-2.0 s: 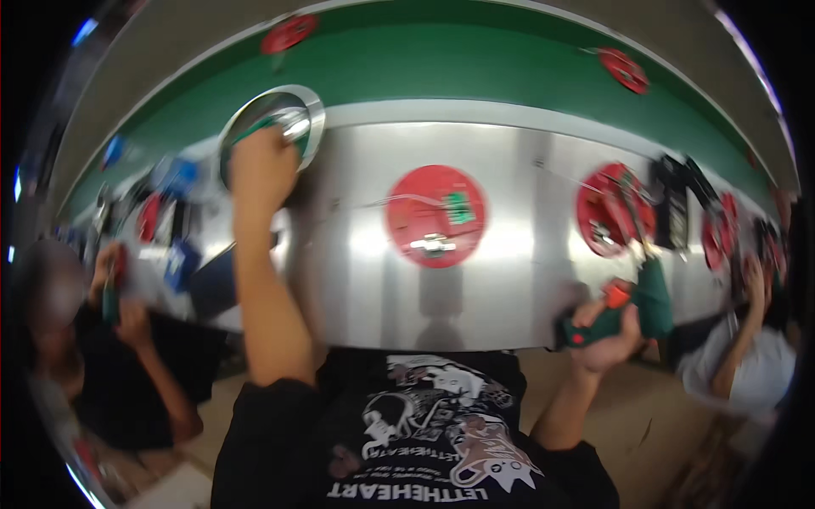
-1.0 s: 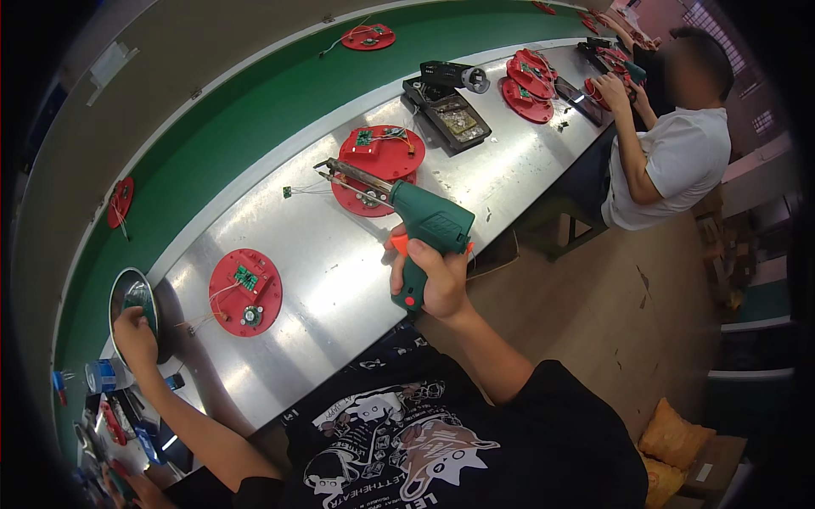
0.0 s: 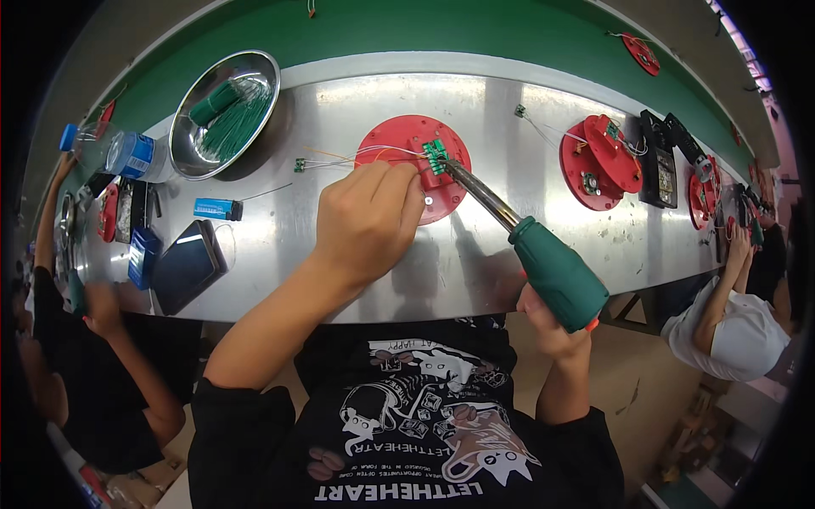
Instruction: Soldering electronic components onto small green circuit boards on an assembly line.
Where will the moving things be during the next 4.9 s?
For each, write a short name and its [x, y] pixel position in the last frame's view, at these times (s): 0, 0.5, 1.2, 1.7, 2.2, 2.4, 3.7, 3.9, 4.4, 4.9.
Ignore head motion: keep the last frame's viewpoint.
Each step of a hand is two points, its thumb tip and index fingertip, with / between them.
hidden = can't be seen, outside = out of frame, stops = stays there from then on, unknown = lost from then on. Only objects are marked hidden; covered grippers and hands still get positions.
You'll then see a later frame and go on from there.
green soldering gun: [554, 270] [554, 261] [567, 250] [573, 255] [567, 258] [566, 263] [585, 253] [585, 254] [651, 264] [667, 270]
red disc with circuit board: [414, 168] [414, 168] [414, 168] [414, 168] [414, 168] [414, 168] [414, 168] [414, 168] [414, 168] outside
right hand: [520, 297]/[528, 275] [528, 287]/[527, 261] [538, 283]/[536, 239] [540, 287]/[538, 243] [537, 289]/[534, 250] [536, 290]/[537, 251] [555, 278]/[555, 231] [559, 279]/[558, 231] [635, 277]/[613, 249] [659, 273]/[644, 250]

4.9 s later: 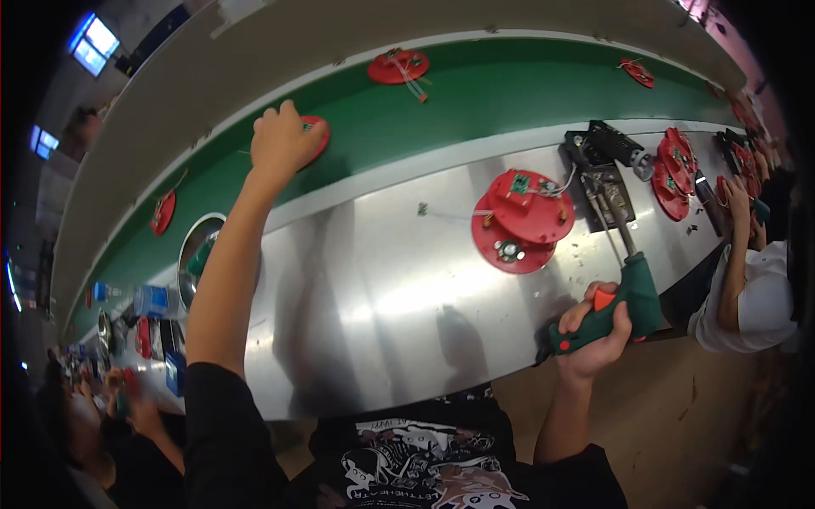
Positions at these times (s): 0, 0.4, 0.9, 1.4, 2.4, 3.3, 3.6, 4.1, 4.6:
green soldering gun: [635, 296] [631, 313] [639, 304] [643, 286] [645, 308] [485, 364] [492, 358] [494, 350] [499, 335]
red disc with circuit board: [303, 140] [313, 116] stops
red disc with circuit board: [399, 66] [419, 65] [366, 188] [346, 305] stops
left hand: [331, 133]/[299, 119] [416, 60]/[384, 59] [358, 173]/[377, 147] [225, 252]/[232, 237] [211, 255]/[212, 248] [350, 306]/[347, 299] stops
right hand: [626, 304]/[603, 286] [621, 318]/[600, 297] [626, 306]/[604, 288] [634, 287]/[609, 276] [629, 316]/[605, 289] [463, 391]/[458, 358] [470, 385]/[466, 353] [474, 376]/[469, 344] [479, 366]/[474, 326]

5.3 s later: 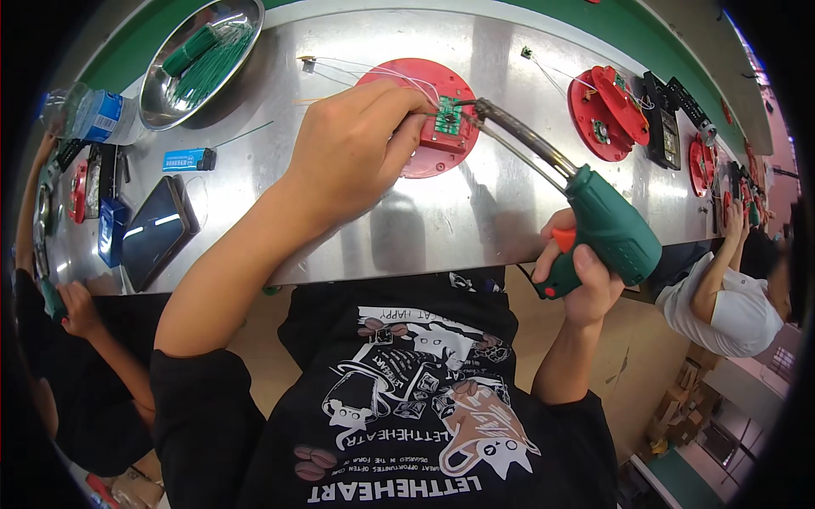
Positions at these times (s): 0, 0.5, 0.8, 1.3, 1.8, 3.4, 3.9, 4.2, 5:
green soldering gun: [609, 223] [591, 229] [583, 230] [591, 222] [605, 231] [662, 232] [669, 227] [671, 224] [668, 218]
red disc with circuit board: hidden hidden hidden hidden hidden [395, 88] [344, 170] [353, 157] [378, 103]
left hand: [417, 121]/[419, 110] [414, 124]/[422, 114] [410, 126]/[422, 114] [411, 126]/[423, 113] [406, 129]/[421, 116] [353, 69]/[378, 72] [326, 129]/[347, 112] [384, 214]/[374, 132] [232, 57]/[228, 54]
right hand: [579, 247]/[574, 191] [561, 254]/[557, 202] [553, 257]/[548, 205] [564, 251]/[555, 207] [578, 252]/[574, 199] [652, 234]/[635, 208] [660, 227]/[641, 203] [660, 224]/[641, 202] [658, 216]/[640, 197]

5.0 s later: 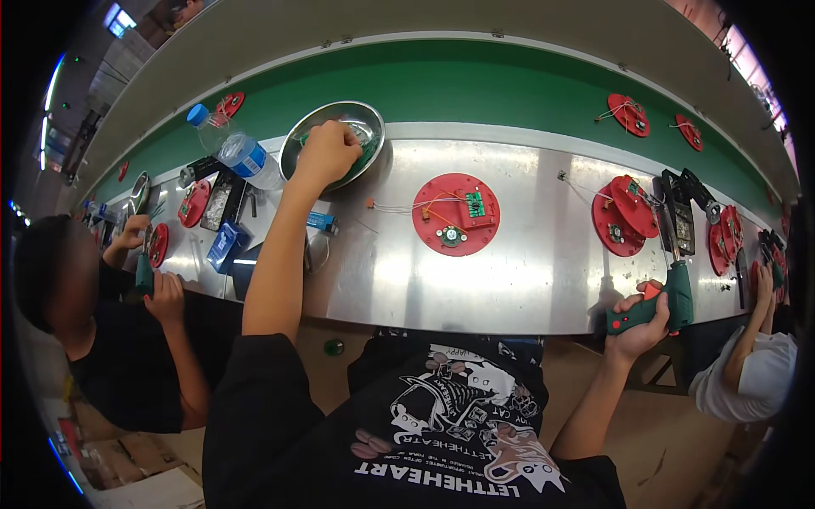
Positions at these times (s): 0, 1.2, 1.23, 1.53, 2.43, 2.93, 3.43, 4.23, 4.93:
green soldering gun: [675, 295] [577, 288] [577, 289] [576, 288] [576, 274] [584, 273] [583, 271] [600, 270] [605, 272]
left hand: [353, 150]/[349, 146] [453, 218]/[456, 208] [453, 218]/[456, 208] [453, 217]/[457, 211] [454, 216]/[456, 211] [456, 216]/[459, 208] [456, 215]/[457, 211] stops
right hand: [666, 295]/[651, 282] [552, 312]/[553, 280] [550, 314]/[552, 282] [548, 312]/[548, 285] [553, 297]/[554, 264] [557, 298]/[558, 261] [559, 297]/[559, 262] [575, 291]/[577, 254] [588, 290]/[579, 260]

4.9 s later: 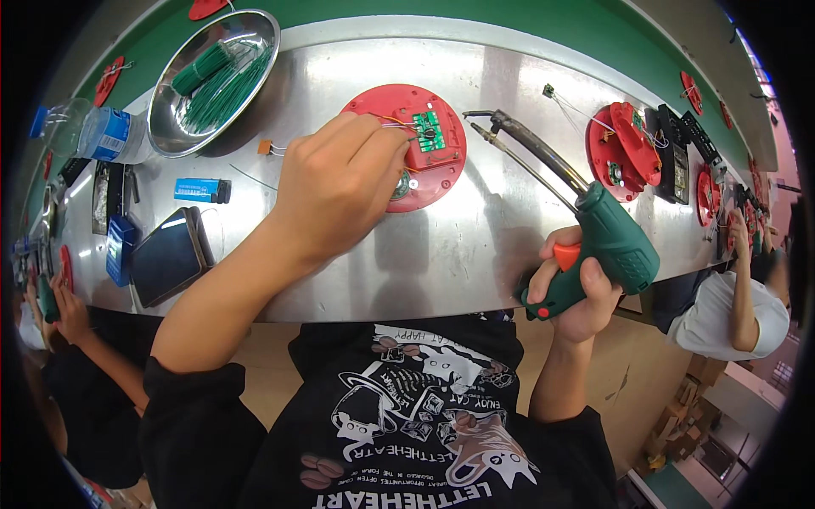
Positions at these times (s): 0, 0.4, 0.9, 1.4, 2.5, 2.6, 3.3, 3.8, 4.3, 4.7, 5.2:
green soldering gun: [614, 237] [731, 369] [695, 353] [661, 287] [618, 269] [619, 268] [624, 271] [579, 247] [582, 245] [581, 244] [591, 246]
left hand: [394, 149]/[395, 145] [378, 153]/[389, 143] [377, 143]/[387, 132] [397, 152]/[406, 144] stops
right hand: [593, 262]/[576, 212] [704, 369]/[717, 319] [685, 333]/[690, 316] [641, 289]/[636, 255] [583, 290]/[585, 231] [582, 289]/[585, 232] [589, 287]/[592, 238] [540, 276]/[545, 232] [545, 273]/[550, 230] [545, 273]/[549, 229] [552, 275]/[557, 230]

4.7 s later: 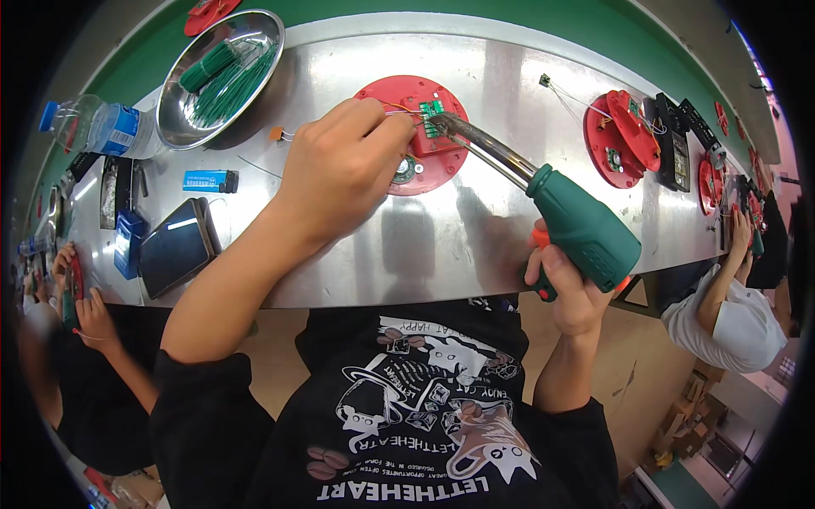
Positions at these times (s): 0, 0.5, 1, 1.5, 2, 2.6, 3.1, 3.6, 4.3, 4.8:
green soldering gun: [579, 224] [589, 225] [598, 226] [581, 229] [587, 228] [580, 224] [600, 228] [600, 226] [590, 233] [583, 233]
left hand: [397, 139]/[398, 135] [396, 140]/[397, 133] [399, 136]/[396, 135] [400, 135]/[398, 130] [400, 135]/[397, 135] [402, 133]/[397, 131] [402, 134]/[397, 131] [399, 132]/[398, 123] [401, 137]/[412, 124] [400, 139]/[411, 128]
right hand: [545, 254]/[546, 210] [552, 255]/[554, 211] [562, 255]/[563, 209] [546, 255]/[549, 213] [550, 256]/[553, 211] [545, 257]/[547, 211] [561, 257]/[561, 210] [563, 252]/[565, 210] [552, 261]/[556, 213] [547, 260]/[549, 222]

